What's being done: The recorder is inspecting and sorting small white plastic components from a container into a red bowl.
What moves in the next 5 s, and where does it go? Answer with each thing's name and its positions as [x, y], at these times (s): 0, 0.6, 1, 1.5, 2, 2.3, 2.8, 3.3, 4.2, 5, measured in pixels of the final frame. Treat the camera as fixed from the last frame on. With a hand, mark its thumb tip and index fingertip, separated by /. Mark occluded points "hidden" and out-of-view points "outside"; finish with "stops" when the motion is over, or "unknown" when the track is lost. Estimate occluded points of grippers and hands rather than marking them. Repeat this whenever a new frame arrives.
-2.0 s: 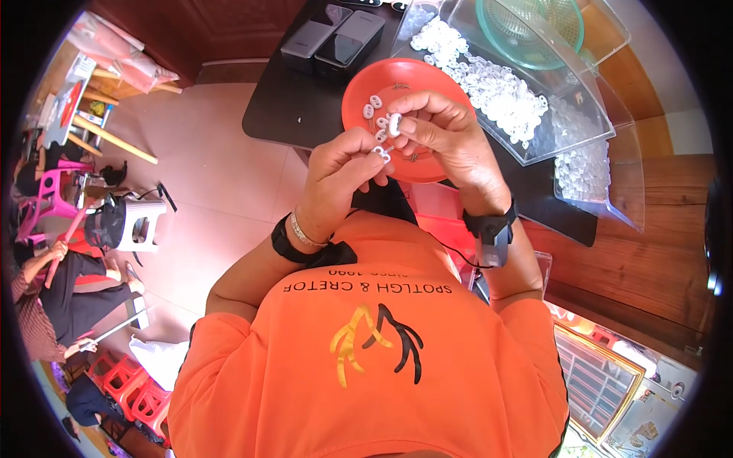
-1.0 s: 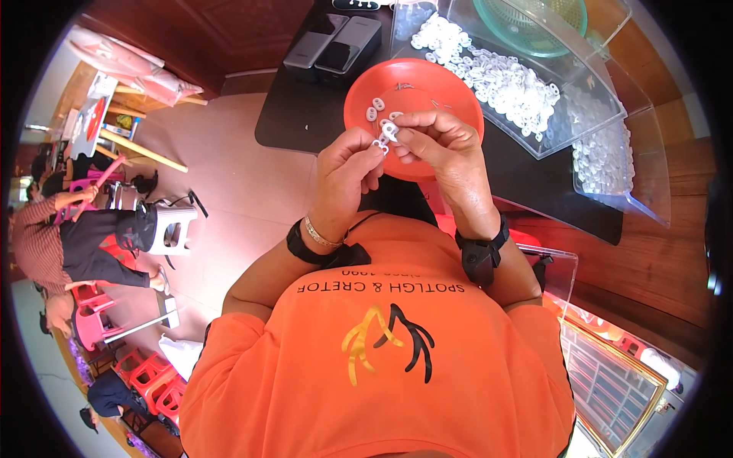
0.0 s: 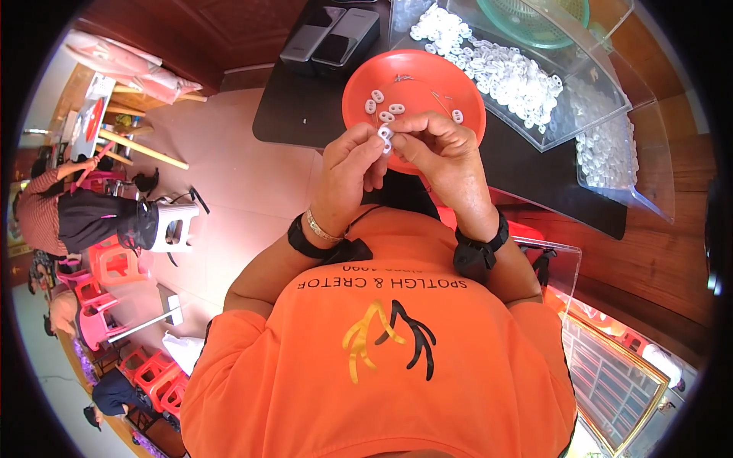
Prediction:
white oval cord-lock housing: [385, 134] [391, 140] [390, 149] [397, 149] [400, 153] [396, 156] [396, 150] [386, 149] [407, 150] [513, 155]
right hand: [398, 138]/[394, 130] [386, 153]/[386, 129] [385, 162]/[384, 139] [388, 161]/[390, 142] [392, 166]/[391, 142] [389, 169]/[389, 139] [397, 164]/[397, 134] [387, 166]/[385, 129] [400, 167]/[408, 151] [498, 170]/[516, 148]

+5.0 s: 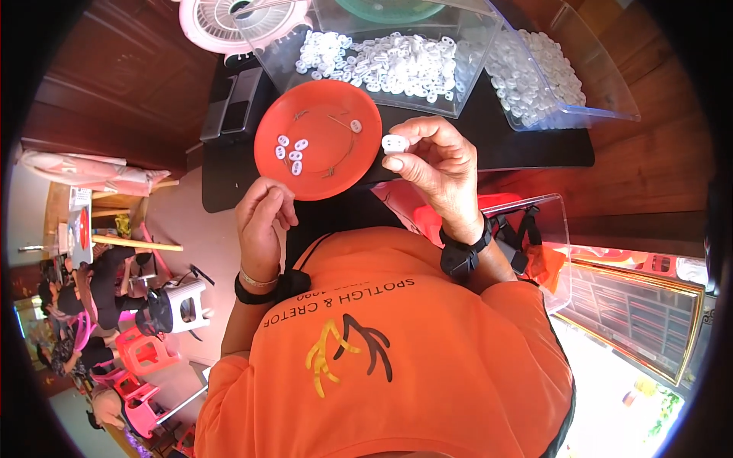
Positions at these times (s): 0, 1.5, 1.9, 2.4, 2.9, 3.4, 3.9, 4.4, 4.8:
small white cord-lock plunger: hidden hidden hidden hidden hidden hidden [279, 171] [280, 176] [285, 199]
left hand: [275, 191]/[289, 197] [216, 234]/[240, 220] [253, 217]/[266, 213] [275, 211]/[287, 213] [270, 213]/[283, 216] [266, 207]/[282, 207] [271, 171]/[298, 177] [281, 182]/[287, 190] [288, 204]/[289, 210]
right hand: [387, 164]/[395, 135] [348, 113]/[353, 110] [332, 121]/[332, 115] [357, 46]/[358, 46] [354, 43]/[355, 43] [315, 71]/[310, 69] [287, 171]/[280, 165] [291, 181]/[286, 173] [297, 194]/[292, 189]

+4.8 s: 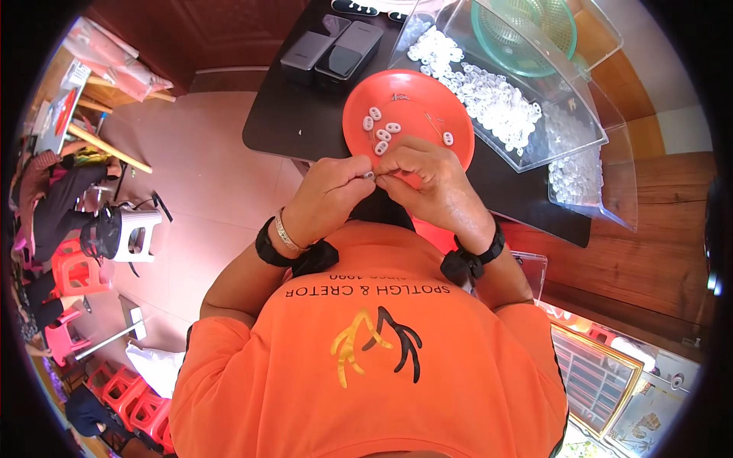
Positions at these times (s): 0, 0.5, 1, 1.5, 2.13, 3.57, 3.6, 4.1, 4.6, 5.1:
small white cord-lock plunger: [369, 175] [357, 166] [367, 168] [386, 156] [415, 145] [411, 138] [409, 138] [410, 145] [408, 163] [407, 139]
left hand: [368, 181]/[361, 187] [357, 170]/[358, 182] [366, 172]/[368, 186] [385, 161]/[388, 175] [412, 149]/[417, 156] [409, 146]/[407, 148] [405, 143]/[405, 149] [406, 146]/[407, 155] [403, 166]/[401, 174] [396, 135]/[402, 154]
right hand: [390, 177]/[390, 170] [407, 99]/[408, 93] [411, 103]/[413, 98] [426, 125]/[422, 134] [420, 133]/[420, 139] [419, 135]/[415, 141] [417, 135]/[413, 141] [422, 124]/[418, 133] [413, 148]/[411, 164] [416, 148]/[420, 152]

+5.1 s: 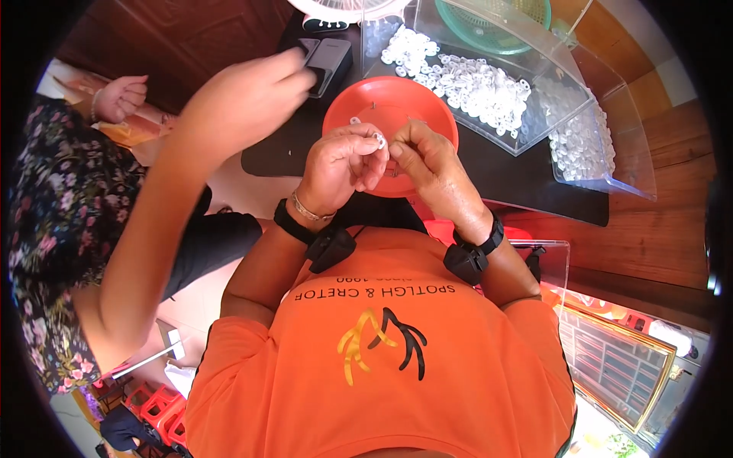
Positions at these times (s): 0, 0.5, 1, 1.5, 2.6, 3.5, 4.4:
small white cord-lock plunger: [380, 141] [392, 156] [402, 171] [389, 154] [388, 180] hidden hidden
left hand: [368, 139]/[378, 156] [371, 135]/[383, 142] [400, 175]/[399, 177] [380, 150]/[385, 168] [387, 181]/[380, 184] [457, 128]/[448, 130] [417, 163]/[417, 160]
right hand: [393, 148]/[399, 152] [407, 149]/[409, 149] [408, 155]/[407, 159] [406, 160]/[411, 160] [452, 84]/[448, 73] [467, 152]/[468, 130] [413, 183]/[408, 173]

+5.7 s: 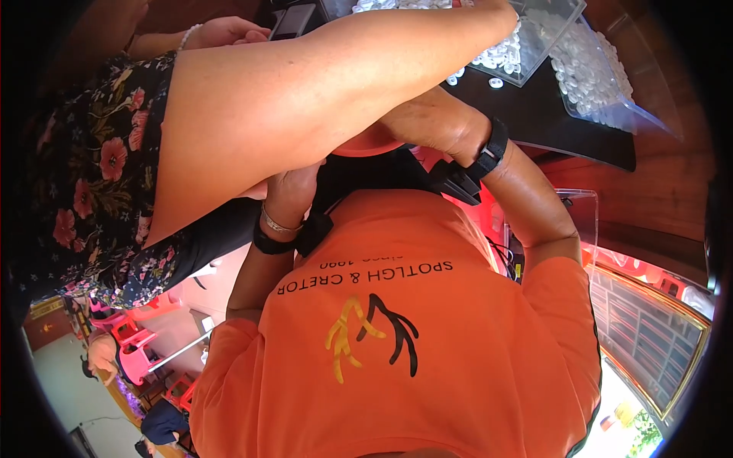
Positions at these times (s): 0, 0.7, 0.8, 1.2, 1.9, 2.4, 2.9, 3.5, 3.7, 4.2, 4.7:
small white cord-lock plunger: hidden [337, 129] [336, 130] [335, 131] [328, 136] [327, 140] [325, 141] [327, 138] [324, 132] [356, 151] [364, 146]
left hand: [319, 142]/[323, 140] [337, 133]/[341, 142] [336, 134]/[340, 143] [334, 136]/[339, 144] [325, 139]/[332, 149] [322, 142]/[332, 150] [323, 145]/[331, 152] [324, 141]/[336, 151] [322, 137]/[333, 148] [356, 153]/[359, 168] [364, 153]/[365, 162]
right hand: [373, 103]/[356, 94] [364, 110]/[361, 102] [361, 108]/[360, 100] [353, 107]/[352, 100] [367, 86]/[354, 76] [343, 102]/[319, 65] [356, 88]/[335, 79] [357, 98]/[347, 86] [349, 102]/[348, 94] [366, 137]/[369, 149] [369, 134]/[373, 143]

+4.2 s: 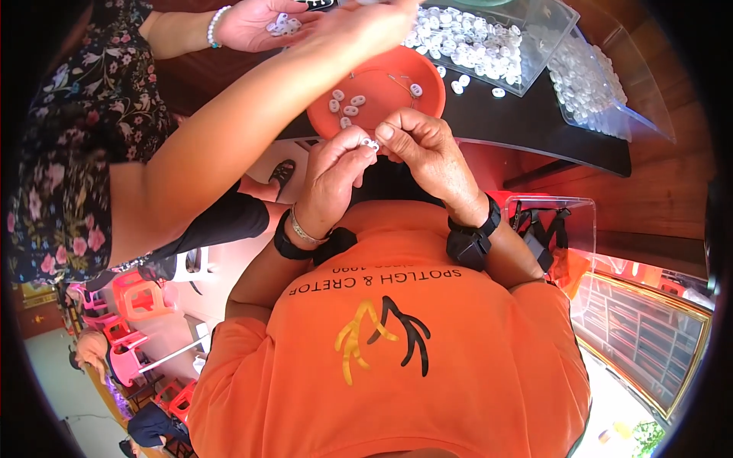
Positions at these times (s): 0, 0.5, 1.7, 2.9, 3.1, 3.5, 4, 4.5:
white oval cord-lock housing: [416, 89] [416, 89] hidden [379, 135] [377, 136] [377, 137] stops
left hand: [371, 145]/[372, 162] [378, 147]/[377, 157] [355, 146]/[358, 163] [361, 146]/[364, 164] [363, 148]/[363, 166] [365, 151]/[363, 166] stops
right hand: [381, 130]/[383, 144] [384, 129]/[387, 138] [422, 87]/[426, 85] [390, 126]/[379, 122] [389, 129]/[378, 122] [388, 134]/[381, 127] [384, 138]/[378, 135] [385, 138]/[379, 135]

